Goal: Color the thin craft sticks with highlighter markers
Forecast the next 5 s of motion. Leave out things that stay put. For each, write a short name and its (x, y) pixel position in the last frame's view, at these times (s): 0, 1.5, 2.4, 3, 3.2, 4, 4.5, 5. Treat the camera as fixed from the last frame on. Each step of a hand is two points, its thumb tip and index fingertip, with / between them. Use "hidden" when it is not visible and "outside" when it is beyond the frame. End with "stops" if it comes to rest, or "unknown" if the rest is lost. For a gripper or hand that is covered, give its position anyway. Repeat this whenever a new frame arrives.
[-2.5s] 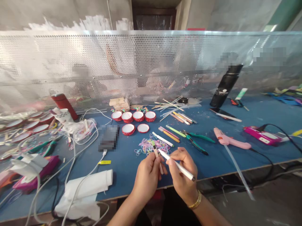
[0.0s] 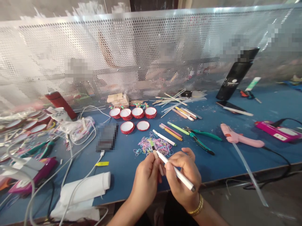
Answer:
white marker with black tip: (175, 171) (178, 159) (180, 163) stops
right hand: (169, 162)/(170, 169) (173, 157)/(173, 156) (176, 158)/(178, 164) stops

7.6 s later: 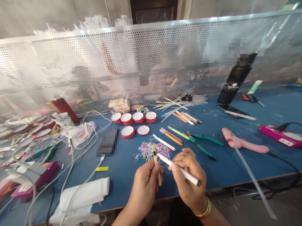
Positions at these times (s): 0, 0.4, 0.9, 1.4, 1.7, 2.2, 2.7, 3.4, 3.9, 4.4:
right hand: (173, 165)/(176, 172) (173, 165)/(175, 173) (172, 164)/(169, 162) (172, 166)/(171, 165) stops

